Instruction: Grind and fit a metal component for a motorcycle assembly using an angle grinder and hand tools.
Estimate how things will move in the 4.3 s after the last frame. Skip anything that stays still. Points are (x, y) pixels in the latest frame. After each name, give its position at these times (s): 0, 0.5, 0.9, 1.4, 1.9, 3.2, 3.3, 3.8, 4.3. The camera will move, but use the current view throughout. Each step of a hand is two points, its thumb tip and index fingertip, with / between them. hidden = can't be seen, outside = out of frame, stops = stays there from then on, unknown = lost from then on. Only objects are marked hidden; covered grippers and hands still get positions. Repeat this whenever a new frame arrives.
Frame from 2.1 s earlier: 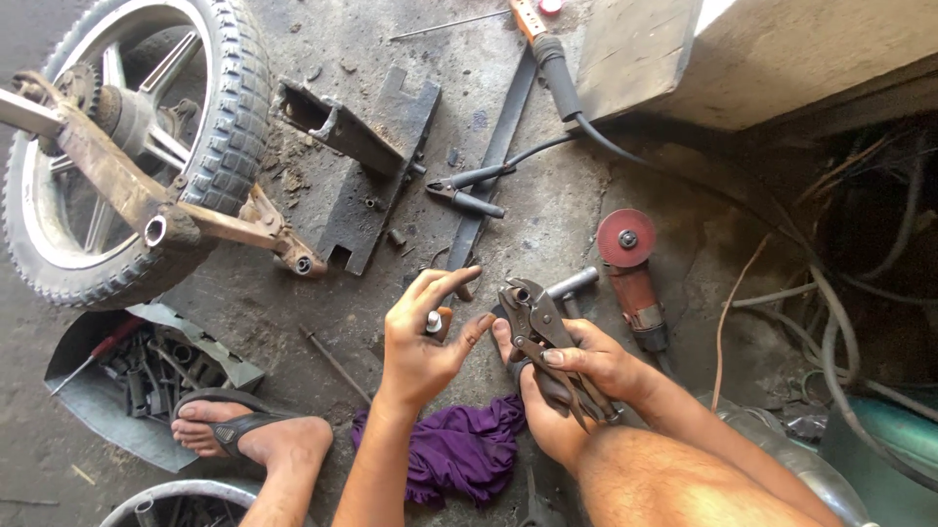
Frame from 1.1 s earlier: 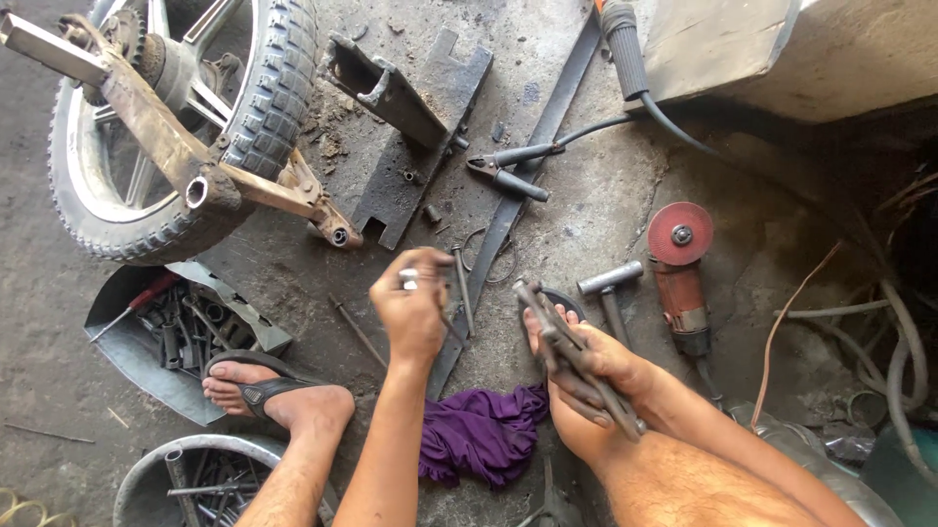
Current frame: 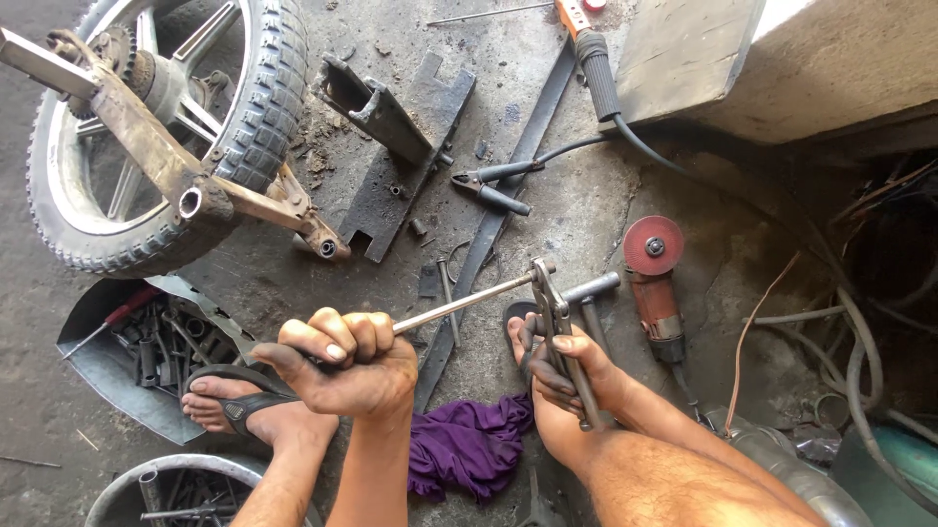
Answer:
locking pliers clamping a small bushing: (560, 334) (556, 332) (548, 337) (546, 334) (552, 328) (748, 252) (679, 254) (604, 294) (610, 290)
long shiny metal rod: (432, 315) (453, 299) (477, 300) (480, 299) (492, 288) (428, 294) (454, 285) (510, 290) (513, 284)
left hand: (259, 352)/(324, 361) (333, 297)/(364, 319) (349, 298)/(374, 326) (368, 289)/(385, 315) (451, 285)/(458, 280) (423, 316)/(418, 325) (435, 316)/(440, 320) (478, 307)/(475, 301) (478, 307)/(472, 309)
right hand: (568, 327)/(550, 365) (545, 343)/(529, 342) (534, 345)/(521, 346) (517, 352)/(518, 339) (527, 349)/(531, 325) (687, 267)/(709, 272) (630, 280)/(656, 267) (580, 304)/(592, 305) (599, 304)/(601, 266)

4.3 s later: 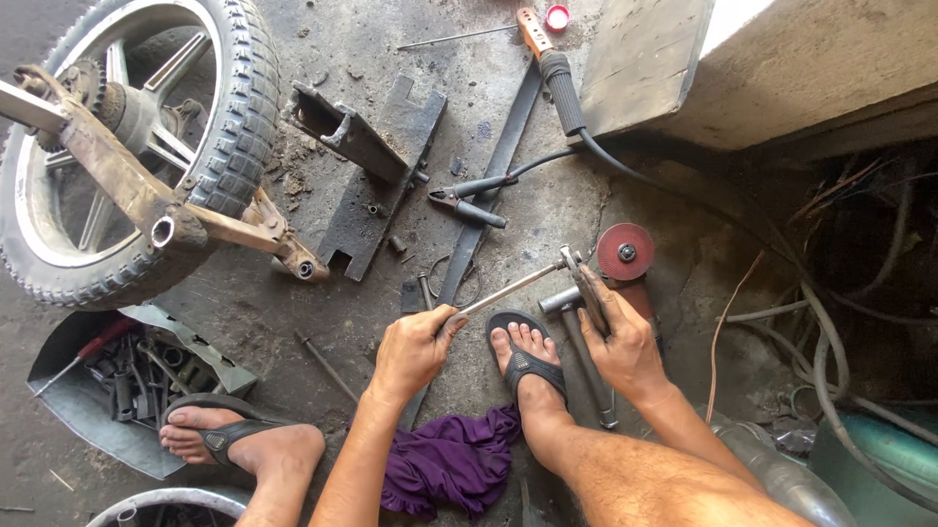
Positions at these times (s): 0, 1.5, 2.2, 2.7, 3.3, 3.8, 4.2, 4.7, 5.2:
locking pliers clamping a small bushing: (589, 297) (581, 324) (541, 290) (538, 290) (574, 272) (555, 281) (557, 298) (543, 312) (545, 330)
long shiny metal rod: (495, 296) (508, 289) (503, 269) (502, 277) (510, 269) (509, 267) (520, 271) (508, 285) (494, 306)
left hand: (462, 320)/(457, 322) (497, 295)/(503, 289) (507, 289)/(505, 268) (514, 278)/(507, 257) (500, 290)/(483, 248) (487, 302)/(461, 261) (528, 291)/(507, 270) (486, 310)/(453, 331) (466, 331)/(432, 356)
right hand: (580, 311)/(579, 274) (581, 367)/(574, 294) (561, 343)/(545, 288) (558, 329)/(546, 273) (581, 312)/(576, 258) (574, 316)/(573, 266) (559, 346)/(555, 279) (540, 367)/(549, 295) (540, 375)/(542, 306)

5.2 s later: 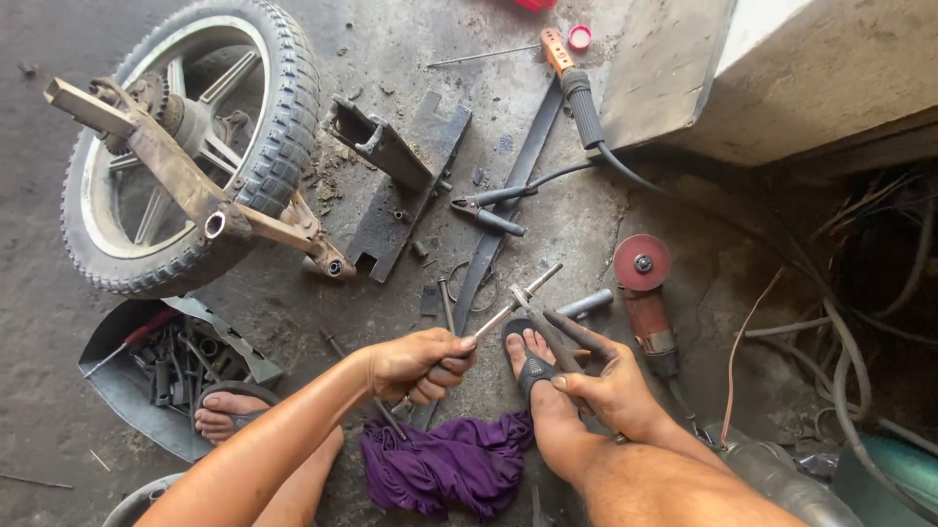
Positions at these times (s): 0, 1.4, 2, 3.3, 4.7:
locking pliers clamping a small bushing: (554, 337) (512, 266) (521, 249) stops
long shiny metal rod: (504, 312) (487, 268) (504, 265) (507, 272) (519, 280)
T-shaped metal hammer: (583, 310) (558, 303) (528, 289) (537, 283) (544, 294)
left hand: (476, 335)/(444, 358) (484, 248)/(492, 276) (500, 262)/(499, 293) (509, 280)/(510, 310) (517, 297)/(521, 328)
right hand: (548, 380)/(551, 313) (559, 336)/(572, 318) (528, 326)/(547, 310) (539, 321)/(559, 308) (542, 322)/(561, 310)

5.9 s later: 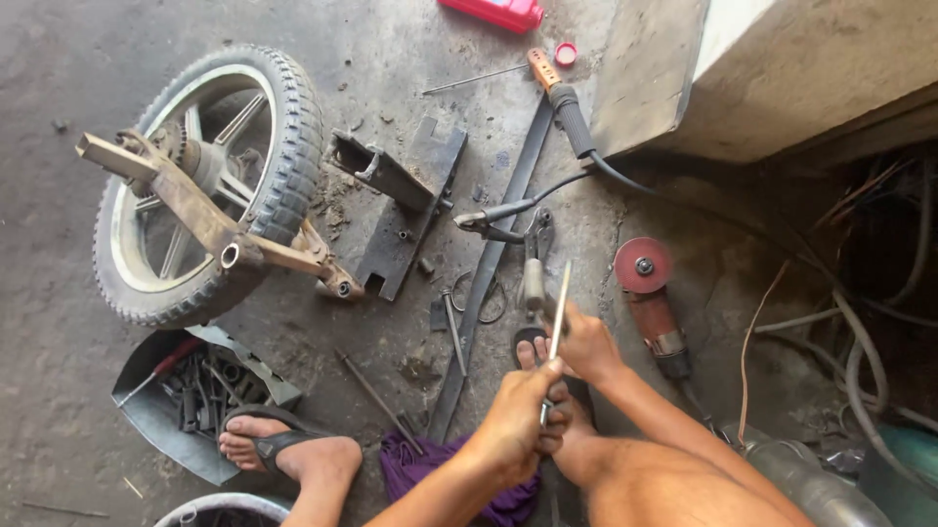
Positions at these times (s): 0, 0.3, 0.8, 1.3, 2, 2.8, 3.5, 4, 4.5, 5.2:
locking pliers clamping a small bushing: (538, 242) (538, 242) (538, 242) (538, 242) (524, 285) (535, 286) (543, 313) (534, 313) stops
long shiny metal rod: (555, 340) (462, 283) (420, 323) stops
T-shaped metal hammer: (538, 296) (573, 316) (588, 286) (588, 286) (534, 317) (554, 294) (586, 356) stops
red angle grinder: (652, 310) (652, 310) (652, 310) (652, 310) (652, 310) (652, 310) (652, 310) (644, 293) (586, 303) (584, 320)
left hand: (550, 356)/(549, 393) (474, 323)/(476, 348) (424, 366)/(411, 377) (517, 315)/(509, 298) (510, 337)/(509, 313) (520, 325)/(517, 301) (514, 331)/(514, 335) (588, 375)/(592, 358) (637, 402)/(655, 398) (614, 371)/(593, 339)
right hand: (546, 323)/(556, 326) (570, 339)/(587, 330) (534, 291)/(544, 265) (542, 305)/(555, 291) (556, 347)/(546, 311) (569, 316)/(563, 285) (632, 339)/(649, 323) (640, 322)/(681, 293) (601, 348)/(617, 328) (596, 359)/(610, 342)

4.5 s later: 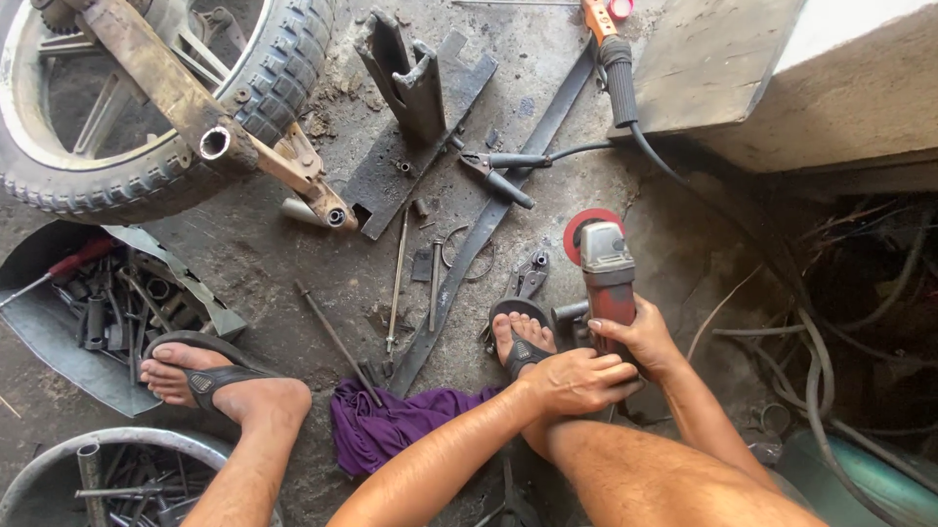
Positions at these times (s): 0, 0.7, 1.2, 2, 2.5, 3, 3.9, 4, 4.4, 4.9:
red angle grinder: (608, 285) (588, 302) stops
left hand: (623, 388)/(637, 385) (590, 354)/(569, 320) stops
right hand: (581, 330)/(596, 313) (568, 340)/(582, 324) (564, 340)/(577, 322) (564, 340)/(577, 325) (563, 338)/(576, 324) (563, 338)/(575, 323) (564, 340)/(577, 324) stops

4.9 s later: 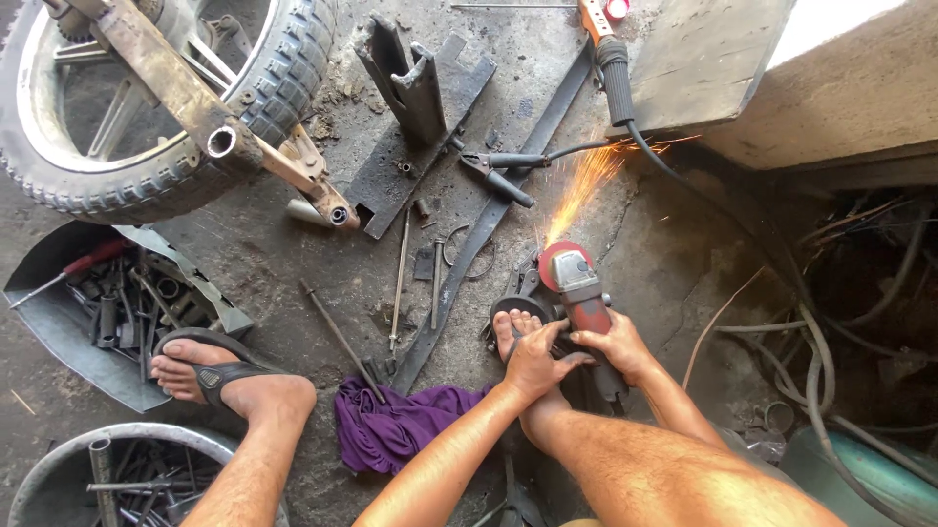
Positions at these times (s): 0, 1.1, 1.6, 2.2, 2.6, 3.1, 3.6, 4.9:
right hand: (570, 336)/(584, 322) (577, 329)/(588, 323) (581, 334)/(590, 330) (586, 325)/(590, 325) (584, 327)/(587, 326) (561, 333)/(574, 321) (563, 337)/(581, 318) (587, 341)/(600, 313)

